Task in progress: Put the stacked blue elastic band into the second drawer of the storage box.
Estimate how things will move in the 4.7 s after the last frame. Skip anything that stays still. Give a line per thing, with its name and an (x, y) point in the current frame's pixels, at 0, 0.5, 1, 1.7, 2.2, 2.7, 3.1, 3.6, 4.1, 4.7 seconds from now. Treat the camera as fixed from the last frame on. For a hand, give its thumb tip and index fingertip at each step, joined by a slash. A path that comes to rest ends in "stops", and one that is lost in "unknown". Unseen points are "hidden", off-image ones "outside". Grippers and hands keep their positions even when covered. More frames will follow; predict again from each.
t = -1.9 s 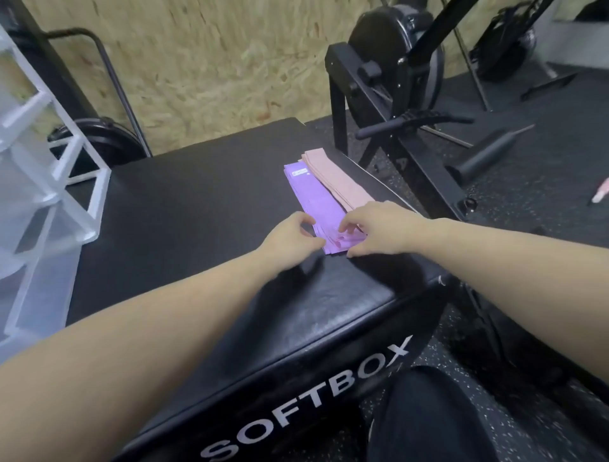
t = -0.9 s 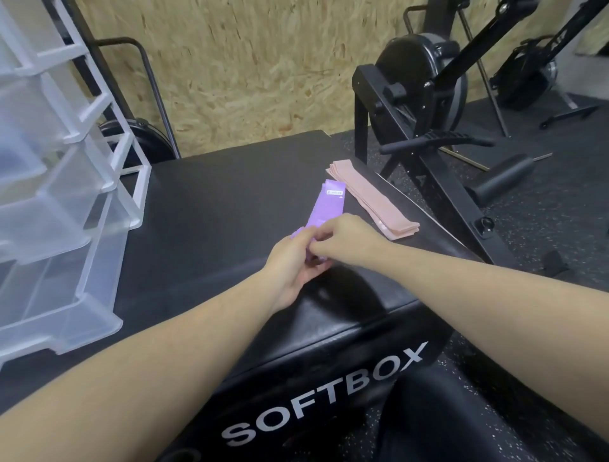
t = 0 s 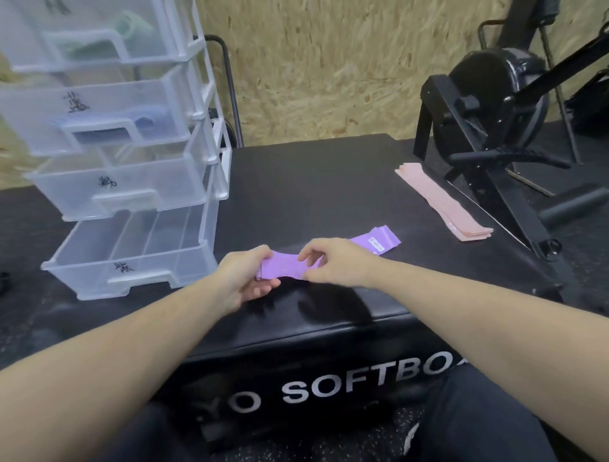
stack of purple elastic bands: (314, 260) (299, 273) (335, 248) (345, 251) (346, 252) (318, 239) (217, 224) (152, 237) (156, 259) (159, 262)
left hand: (271, 257)/(276, 261) (252, 226)/(278, 247) (296, 249)/(297, 252) (324, 260)/(306, 247) (319, 261)/(315, 238) (283, 251)/(287, 231) (170, 241)/(171, 207) (102, 242)/(122, 229) (113, 256)/(134, 250) (124, 244)/(127, 250)
right hand: (305, 274)/(299, 262) (277, 256)/(287, 246) (356, 227)/(357, 226) (377, 236)/(373, 233) (372, 254)/(379, 248) (346, 246)/(343, 237) (245, 225)/(248, 217) (167, 227)/(160, 229) (164, 244)/(167, 252) (162, 235)/(162, 242)

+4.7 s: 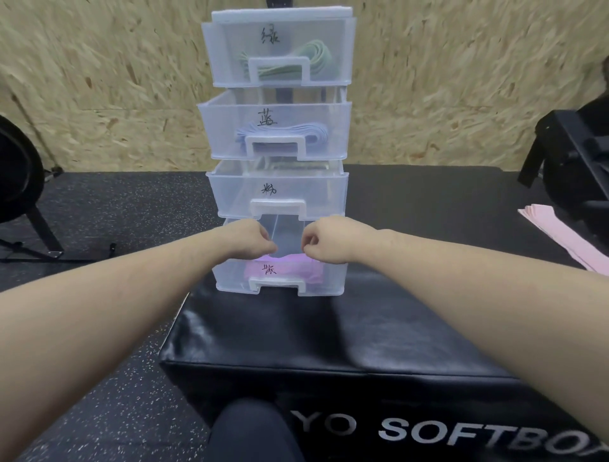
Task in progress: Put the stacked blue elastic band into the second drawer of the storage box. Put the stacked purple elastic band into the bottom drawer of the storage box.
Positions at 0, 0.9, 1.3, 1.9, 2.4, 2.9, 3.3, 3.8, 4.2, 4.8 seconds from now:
stack of pink elastic bands: (571, 240) (571, 240) (571, 240) (574, 251) (575, 270) (476, 301) (432, 303) (438, 302) (435, 302) (430, 303)
left hand: (272, 248)/(269, 252) (572, 305)/(559, 282) outside outside (575, 283)/(556, 298) (430, 302)/(444, 288) (403, 300)/(400, 283) (413, 319)/(391, 297) (404, 320)/(401, 291) (395, 316)/(395, 294)
right hand: (310, 246)/(305, 251) (608, 311)/(593, 294) outside outside (575, 301)/(591, 314) (488, 324)/(477, 299) (497, 336)/(475, 289) (525, 324)/(503, 290) (523, 325)/(498, 289) (510, 322)/(486, 292)

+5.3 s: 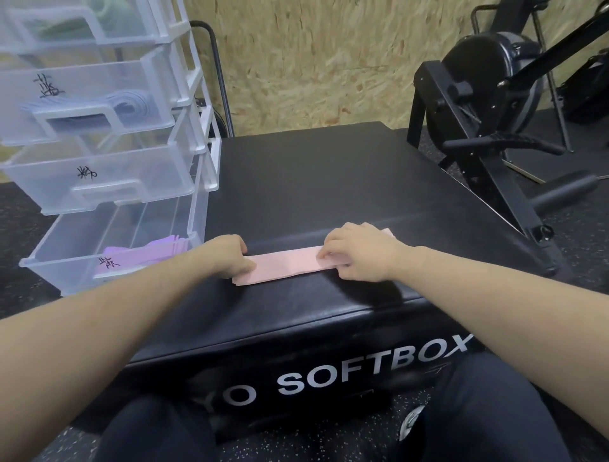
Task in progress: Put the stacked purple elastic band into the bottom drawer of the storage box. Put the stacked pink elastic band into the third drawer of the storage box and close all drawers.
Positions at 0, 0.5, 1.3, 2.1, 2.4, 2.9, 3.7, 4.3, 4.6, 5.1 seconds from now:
stack of pink elastic bands: (306, 261) (310, 259) (362, 246) (359, 250) (361, 249) (300, 216) (97, 129) (106, 143) (109, 146) (117, 159)
left hand: (248, 265)/(245, 257) (258, 250)/(258, 249) (356, 215)/(358, 216) (345, 257)/(336, 245) (335, 253)/(348, 237) (266, 221)/(277, 188) (35, 134)/(29, 89) (63, 146)/(75, 125) (68, 149)/(80, 130) (76, 162)/(94, 149)
right hand: (341, 265)/(318, 258) (341, 263)/(319, 259) (383, 233)/(377, 219) (386, 246)/(393, 222) (381, 254)/(389, 218) (323, 233)/(330, 214) (123, 121)/(147, 100) (125, 125)/(132, 109) (132, 131)/(120, 124) (132, 136)/(120, 137)

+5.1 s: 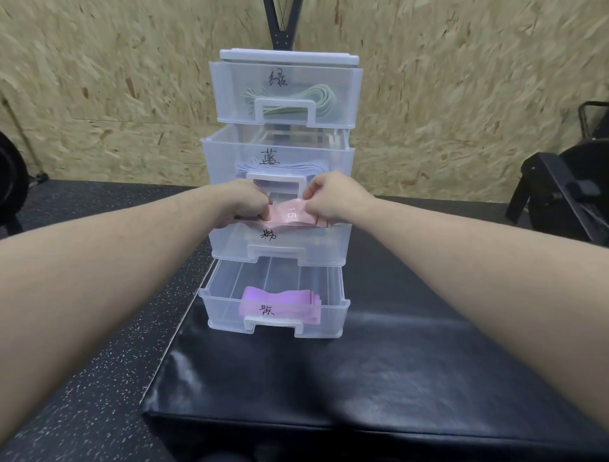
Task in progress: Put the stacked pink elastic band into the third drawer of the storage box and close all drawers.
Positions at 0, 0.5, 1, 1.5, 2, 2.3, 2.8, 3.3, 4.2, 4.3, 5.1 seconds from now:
stack of pink elastic bands: (288, 215) (284, 232) (280, 244) (284, 228) stops
clear plastic drawer labeled 蓝 (blue): (278, 164) (278, 164) (278, 164) (278, 164) (282, 168) (285, 162) (288, 152) (289, 148) stops
clear plastic drawer labeled 粉 (pink): (279, 241) (279, 241) (279, 241) (279, 241) (279, 241) (279, 241) (279, 241) (279, 241) (279, 241) (279, 241) (286, 216)
left hand: (264, 216)/(275, 205) (254, 213)/(276, 215) (257, 232)/(263, 234) (270, 210)/(268, 217) (246, 172)/(231, 156) (247, 170)/(236, 149) (258, 158)/(240, 107) (264, 152)/(245, 106) (282, 176)/(277, 177) (287, 205)/(276, 192) (246, 205)/(234, 162)
right hand: (318, 204)/(306, 202) (303, 227)/(296, 221) (304, 234)/(306, 254) (276, 204)/(302, 228) (327, 176)/(346, 172) (335, 166)/(353, 161) (341, 157)/(331, 111) (334, 150)/(339, 104) (316, 175)/(318, 164) (309, 200)/(312, 185) (329, 207)/(329, 181)

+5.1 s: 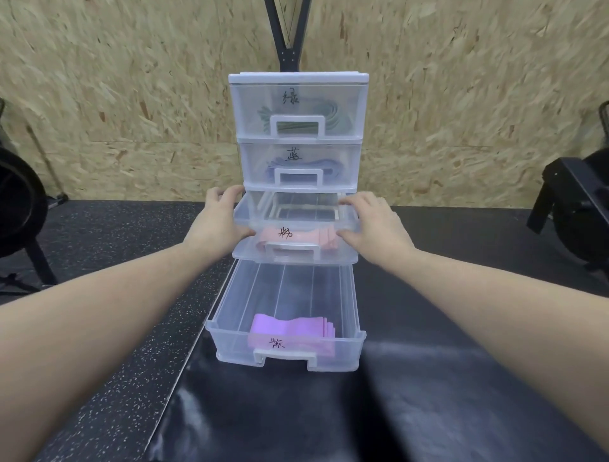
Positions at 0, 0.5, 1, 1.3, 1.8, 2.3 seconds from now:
stack of purple elastic bands: (292, 333) (292, 333) (292, 333) (292, 333) (292, 329) (301, 273)
clear plastic drawer labeled 粉 (pink): (296, 240) (301, 213) stops
clear plastic drawer labeled 紫 (purple): (287, 331) (287, 331) (287, 331) (287, 331) (290, 327) (299, 274)
left hand: (254, 231)/(241, 187) (264, 204)/(242, 169) (261, 201)/(246, 174) (292, 277)/(288, 261) (254, 333)/(257, 263) (267, 261)/(272, 239)
right hand: (341, 230)/(340, 203) (339, 203)/(358, 185) (339, 205)/(364, 189) (317, 267)/(326, 254) (339, 335)/(331, 285) (342, 262)/(339, 237)

